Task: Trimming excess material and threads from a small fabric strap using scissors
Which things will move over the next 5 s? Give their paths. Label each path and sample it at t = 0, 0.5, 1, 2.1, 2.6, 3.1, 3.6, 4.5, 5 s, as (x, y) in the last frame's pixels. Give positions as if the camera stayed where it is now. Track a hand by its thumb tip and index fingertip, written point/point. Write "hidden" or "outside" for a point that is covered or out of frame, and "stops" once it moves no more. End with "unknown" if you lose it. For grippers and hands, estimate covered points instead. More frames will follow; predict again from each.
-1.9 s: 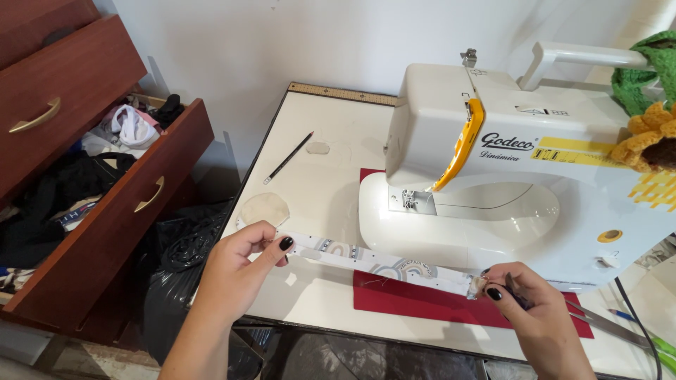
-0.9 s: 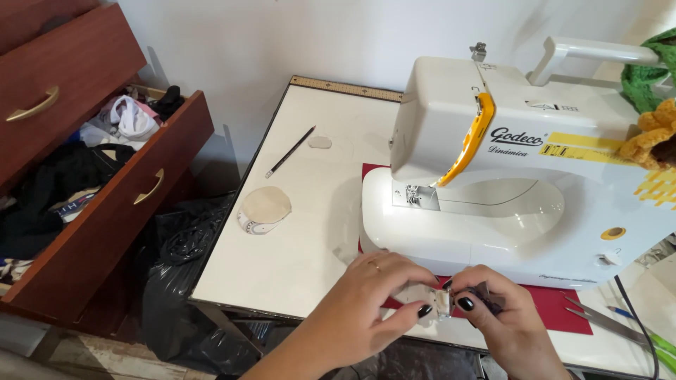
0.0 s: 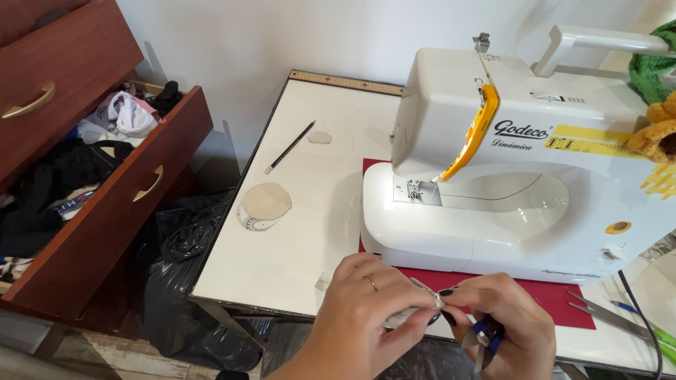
patterned white fabric strap with metal clip: (407, 315) (435, 309) (438, 314) (408, 295) (406, 291) (407, 290) (416, 294) (411, 289) (409, 296)
small dark-handled thread snips: (487, 339) (485, 345) (470, 360) (429, 316) (428, 311) (430, 310) (430, 310) (410, 283) (455, 312)
left hand: (429, 304)/(433, 310) (432, 314)/(437, 316) (432, 315)/(438, 316) (407, 301)/(408, 304) (399, 299)/(406, 302) (395, 298)/(406, 300) (411, 301)/(415, 303) (411, 291)/(418, 283) (402, 289)/(415, 296)
right hand: (450, 299)/(445, 302) (448, 311)/(446, 311) (455, 315)/(448, 314) (441, 307)/(448, 306) (447, 308)/(446, 303) (448, 307)/(448, 300) (452, 308)/(454, 293) (441, 290)/(469, 287) (457, 299)/(437, 282)

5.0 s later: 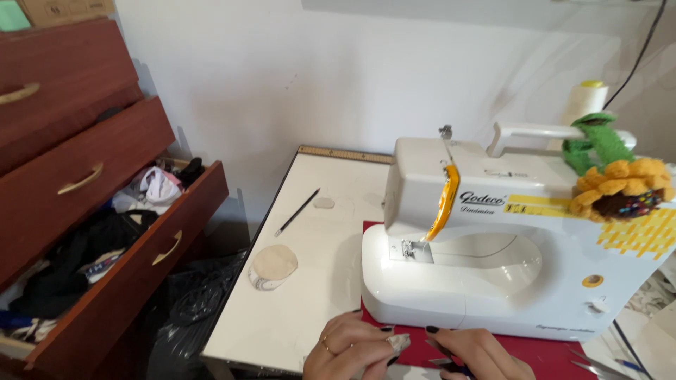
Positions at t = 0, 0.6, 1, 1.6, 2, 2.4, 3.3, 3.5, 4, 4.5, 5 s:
small dark-handled thread snips: (449, 365) (422, 366) (421, 367) (427, 370) (432, 376) (425, 372) (424, 375) (423, 375) outside (415, 377) (416, 378)
left hand: (393, 336)/(404, 342) (391, 344)/(398, 345) (391, 349)/(398, 355) (394, 350)/(400, 353) (397, 352)/(402, 355) (395, 354)/(400, 356) (396, 357)/(402, 366) (396, 361)/(400, 366) (391, 359)/(401, 362) stops
right hand: (451, 352)/(430, 334) (457, 349)/(420, 337) (463, 351)/(420, 336) (443, 354)/(413, 347) (453, 357)/(416, 348) (450, 352)/(426, 343) (440, 375)/(418, 378) (436, 373)/outside outside (420, 379)/outside outside

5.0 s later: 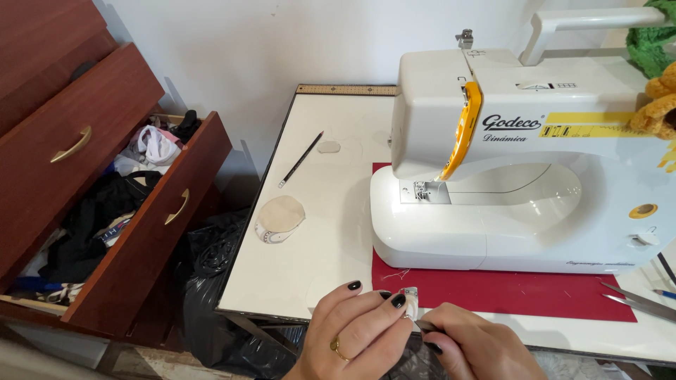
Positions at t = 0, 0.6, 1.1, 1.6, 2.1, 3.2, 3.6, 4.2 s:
patterned white fabric strap with metal clip: (410, 304) (412, 304) (417, 310) (415, 309) (419, 313) (404, 296) (404, 304) (402, 293)
small dark-handled thread snips: (428, 327) (429, 328) (492, 339) (437, 341) (468, 320) (444, 328) (453, 311) (470, 297)
left hand: (396, 313)/(409, 320) (399, 315)/(412, 323) (409, 318)/(415, 321) (401, 311)/(416, 317) (406, 310)/(412, 316) (397, 303)/(407, 308) (391, 300)/(401, 304) (405, 300)/(407, 294)
right hand: (430, 333)/(415, 331) (433, 337)/(422, 321) (446, 341)/(454, 324) (476, 319)/(429, 308) (442, 316)/(425, 309) (432, 307)/(417, 308) (437, 326)/(417, 296) (440, 291)/(423, 291)

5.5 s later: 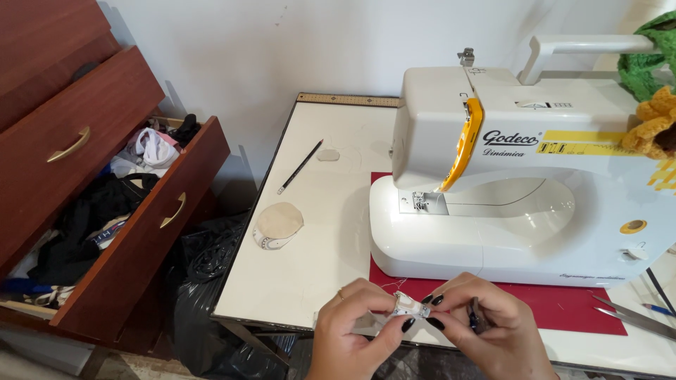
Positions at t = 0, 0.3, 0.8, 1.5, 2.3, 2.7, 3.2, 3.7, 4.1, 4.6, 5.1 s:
patterned white fabric strap with metal clip: (405, 308) (405, 316) (407, 322) (403, 319) (408, 324) (407, 324) (404, 321) (398, 321) (396, 318) (395, 318) (403, 320)
small dark-handled thread snips: (475, 315) (485, 308) (475, 298) (478, 304) (479, 316) (476, 308) (504, 321) (476, 354) (478, 339) (478, 331) (473, 320)
left hand: (407, 314)/(402, 311) (411, 319)/(411, 300) (418, 325)/(415, 319) (431, 324)/(427, 316) (418, 324)/(424, 315) (420, 325)/(421, 319) (424, 326)/(426, 320) (420, 325)/(410, 315) (419, 322)/(412, 316) (411, 319)/(396, 311) (412, 315)/(419, 311)
right hand: (434, 316)/(438, 314) (453, 299)/(445, 292) (438, 300)/(430, 279) (438, 305)/(432, 287) (443, 321)/(443, 314) (441, 316)/(440, 309) (458, 308)/(459, 303) (444, 323)/(437, 314) (443, 315)/(437, 314) (438, 317)/(429, 317) (437, 315)/(430, 321)

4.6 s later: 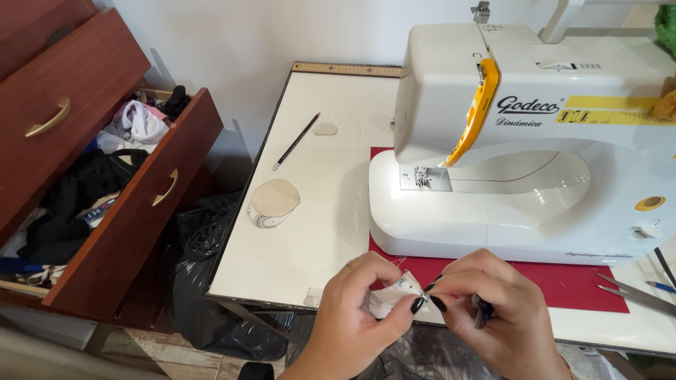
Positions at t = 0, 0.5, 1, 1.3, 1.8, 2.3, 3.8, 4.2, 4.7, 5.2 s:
patterned white fabric strap with metal clip: (395, 297) (404, 299) (401, 299) (402, 304) (402, 309) (403, 311) (397, 317) (397, 317) (396, 314) (398, 308)
small dark-handled thread snips: (482, 310) (477, 299) (482, 307) (454, 309) (443, 308) (442, 306) (444, 316) (444, 315) (447, 305) (441, 310)
left hand: (412, 298)/(397, 290) (413, 294)/(421, 290) (405, 296)/(416, 292) (405, 298)/(418, 297) (410, 300)/(419, 301) (412, 296)/(422, 302) (417, 299)/(424, 308) (417, 299)/(422, 306) (410, 303)/(420, 308) (412, 309)/(414, 308)
right hand: (440, 295)/(431, 296) (439, 294)/(432, 300) (463, 313)/(469, 284) (479, 341)/(459, 303) (489, 325)/(459, 303) (499, 308)/(460, 300) (482, 329)/(463, 317) (478, 326)/(463, 316) (471, 323)/(468, 314) (443, 309)/(457, 310)

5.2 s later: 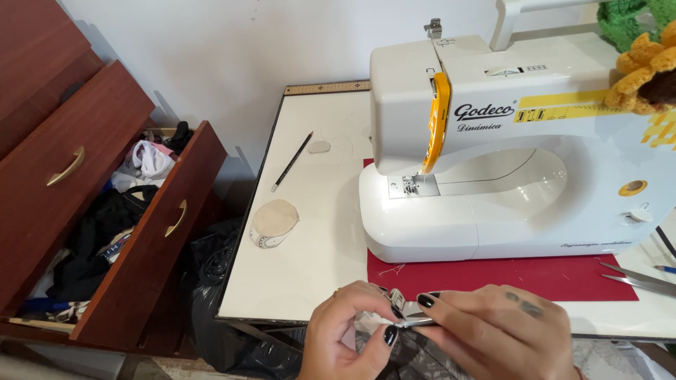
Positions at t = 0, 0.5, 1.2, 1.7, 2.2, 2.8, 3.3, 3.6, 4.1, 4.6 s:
patterned white fabric strap with metal clip: (380, 320) (385, 318) (386, 304) (386, 301) (385, 302) (388, 304) (392, 312) (384, 315) (378, 321) (383, 310)
small dark-handled thread snips: (419, 319) (439, 308) (439, 309) (429, 309) (423, 306) (426, 306) (428, 311) (421, 309) (420, 321) (432, 305)
left hand: (393, 320)/(396, 319) (398, 323)/(393, 305) (399, 307)/(391, 282) (401, 307)/(391, 284) (400, 304)/(392, 290) (400, 306)/(400, 294) (406, 314)/(412, 306) (402, 321)/(408, 310) (390, 324)/(409, 319) (402, 310)/(410, 302)
right hand: (421, 318)/(435, 317) (424, 316)/(423, 285) (430, 314)/(433, 289) (437, 305)/(433, 289) (435, 302)/(431, 288) (437, 301)/(433, 288) (436, 305)/(437, 303) (431, 306)/(436, 314) (431, 315)/(443, 329) (440, 298)/(446, 312)

